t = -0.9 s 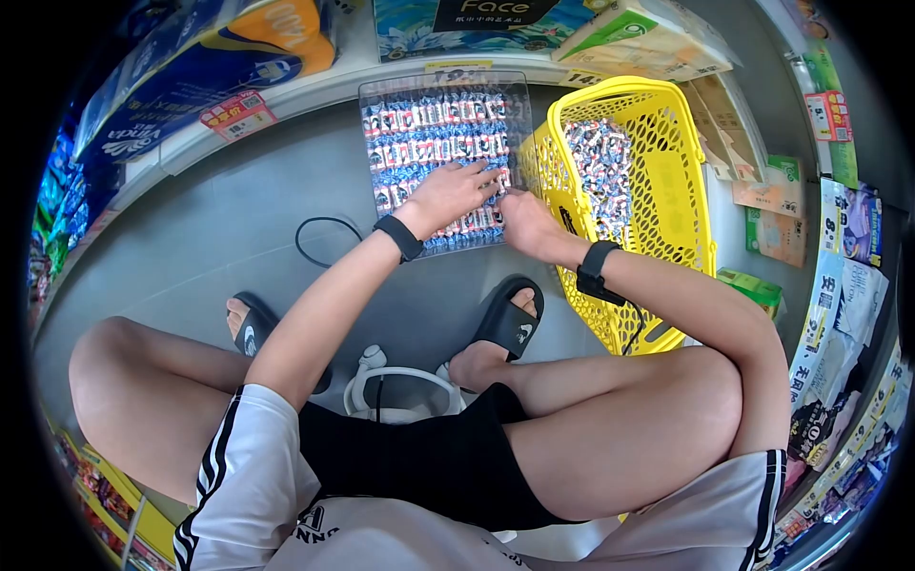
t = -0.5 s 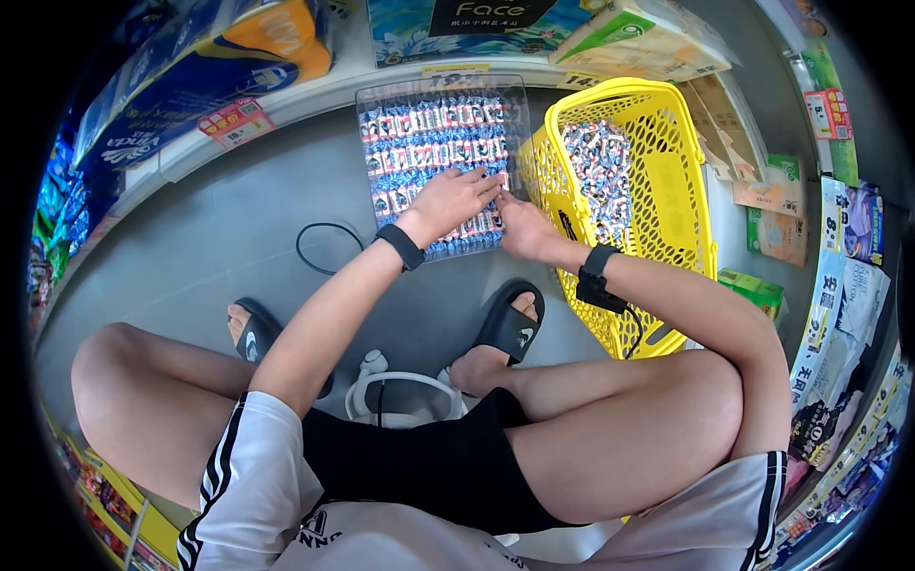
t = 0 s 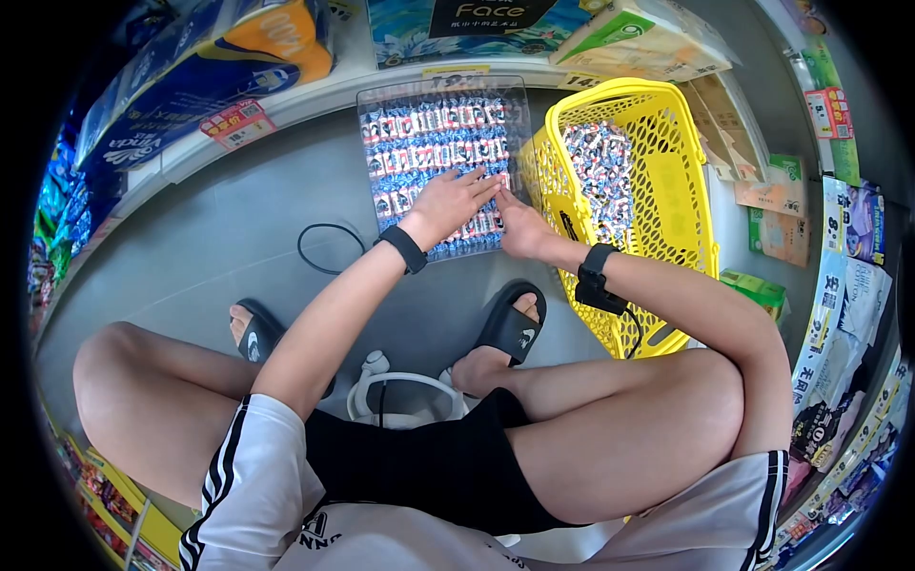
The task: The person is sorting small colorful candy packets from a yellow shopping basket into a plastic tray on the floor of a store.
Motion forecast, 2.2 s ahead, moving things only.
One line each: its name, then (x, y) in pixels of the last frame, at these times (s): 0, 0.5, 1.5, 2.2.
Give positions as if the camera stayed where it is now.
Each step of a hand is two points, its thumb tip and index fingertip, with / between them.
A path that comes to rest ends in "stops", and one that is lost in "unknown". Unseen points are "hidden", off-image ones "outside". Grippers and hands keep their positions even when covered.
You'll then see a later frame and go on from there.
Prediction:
left hand: (472, 200)/(497, 180) (474, 200)/(498, 179) (583, 240)/(593, 235) (645, 224)/(643, 218)
right hand: (508, 232)/(502, 183) (506, 227)/(502, 182) (586, 255)/(590, 253) (657, 227)/(652, 231)

